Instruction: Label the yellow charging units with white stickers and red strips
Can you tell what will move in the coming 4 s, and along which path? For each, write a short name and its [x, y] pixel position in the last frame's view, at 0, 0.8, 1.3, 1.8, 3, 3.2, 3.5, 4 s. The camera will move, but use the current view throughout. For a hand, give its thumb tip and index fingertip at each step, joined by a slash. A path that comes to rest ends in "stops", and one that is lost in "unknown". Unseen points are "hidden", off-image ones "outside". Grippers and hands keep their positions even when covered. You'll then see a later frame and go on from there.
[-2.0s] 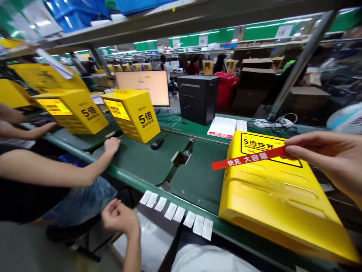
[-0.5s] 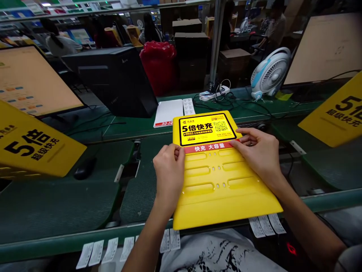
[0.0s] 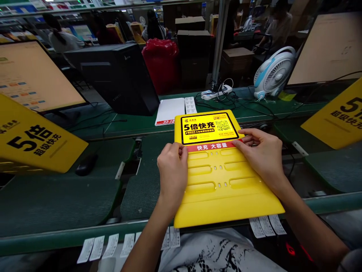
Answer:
yellow charging unit: [219, 166] [219, 166] [219, 166] [219, 166] [216, 160] [210, 139] [207, 125] [204, 124]
left hand: [183, 148]/[185, 154] [184, 148]/[186, 152] [184, 147]/[186, 152] [181, 148]/[182, 154] [191, 163]/[184, 138] [190, 159]/[179, 130] [183, 157]/[176, 132] [150, 175]/[141, 166]
right hand: [235, 141]/[236, 132] [235, 141]/[236, 133] [234, 142]/[235, 135] [233, 142]/[235, 137] [239, 143]/[236, 128] [235, 147]/[242, 117] [230, 145]/[237, 123] [242, 128]/[241, 131]

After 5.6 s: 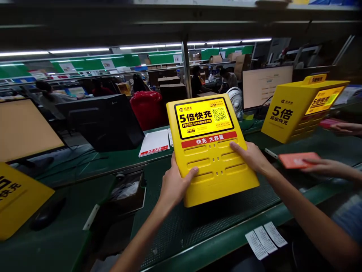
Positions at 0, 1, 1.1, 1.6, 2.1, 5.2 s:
yellow charging unit: [210, 150] [194, 147] [190, 145] [214, 143] [252, 132] [279, 124]
red label strip: [209, 140] [200, 163] [198, 163] [220, 158] [261, 143] [291, 134]
green conveyor tray: [209, 206] [209, 206] [204, 202] [212, 192] [241, 181] [278, 169]
left hand: [198, 168]/[184, 154] [179, 185]/[168, 166] [168, 205]/[167, 183] [182, 205]/[184, 187] [226, 195]/[223, 189] [205, 220]/[209, 217]
right hand: [231, 144]/[229, 145] [222, 166]/[219, 152] [240, 180]/[227, 164] [258, 171]/[251, 165] [259, 179]/[249, 172] [209, 173]/[213, 172]

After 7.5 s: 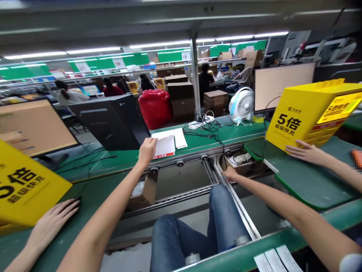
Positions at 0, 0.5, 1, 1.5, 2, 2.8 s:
white backing sheet: [163, 145] [167, 164] [182, 226] [229, 227] outside outside
red label strip: [163, 156] [163, 169] [162, 209] [240, 243] outside outside
black power cable: [265, 132] [290, 173] outside hidden hidden hidden

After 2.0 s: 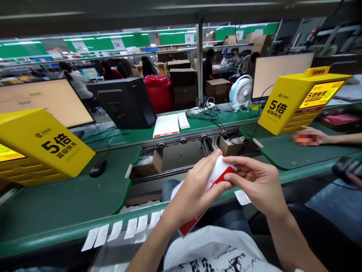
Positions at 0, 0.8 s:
white backing sheet: [212, 178] [207, 192]
red label strip: [218, 183] [238, 178]
left hand: [230, 186]/[222, 152] [248, 184]/[244, 163]
right hand: [224, 176]/[224, 160] [250, 177]/[246, 176]

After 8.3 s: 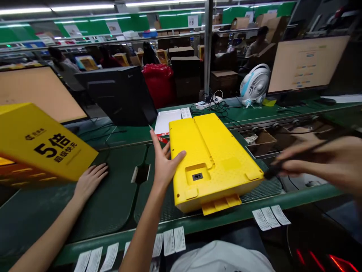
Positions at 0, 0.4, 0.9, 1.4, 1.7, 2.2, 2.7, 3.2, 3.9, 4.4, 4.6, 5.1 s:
red label strip: [163, 137] hidden hidden hidden [162, 146] stops
yellow charging unit: [212, 159] [211, 161] [206, 160] stops
black power cable: [294, 156] [206, 148] [203, 147] [209, 145] stops
small white printed sticker: [281, 215] [281, 215] [281, 215] [281, 215] [281, 209] [238, 157] [234, 157] stops
left hand: [186, 151]/[150, 134] [185, 153]/[148, 138] [185, 152]/[149, 138] [184, 160]/[146, 135] [185, 160]/[148, 132] [189, 155]/[149, 134] stops
right hand: [276, 164]/[270, 160] [194, 174]/[194, 177] [199, 174]/[201, 179] [305, 207]/[306, 208] [287, 211]/[291, 212] [234, 160]/[238, 153] [229, 164]/[233, 156] [229, 164]/[234, 157] [229, 162]/[233, 157] [230, 163]/[233, 158] stops

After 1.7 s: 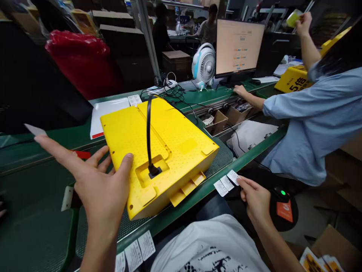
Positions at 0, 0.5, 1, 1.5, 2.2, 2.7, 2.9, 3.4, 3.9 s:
red label strip: [82, 155] [74, 152] [80, 149] [81, 150] [81, 149] [80, 149] [81, 150] [81, 151] [82, 153]
small white printed sticker: [234, 178] [188, 144] [186, 145] [186, 146] stops
left hand: [130, 163]/[41, 139] [132, 156]/[43, 141] [135, 161]/[48, 142] [135, 161]/[49, 140] [134, 162]/[49, 140] [135, 161]/[50, 141] [135, 159]/[51, 141] [134, 159]/[52, 140] [136, 158]/[54, 139]
right hand: [237, 178]/[240, 177] [185, 148]/[188, 140] [181, 154]/[186, 143] [182, 154]/[186, 145] [182, 151]/[186, 145] [183, 152]/[186, 146] [183, 153]/[185, 146] [184, 150]/[185, 148] [186, 149]/[191, 146]

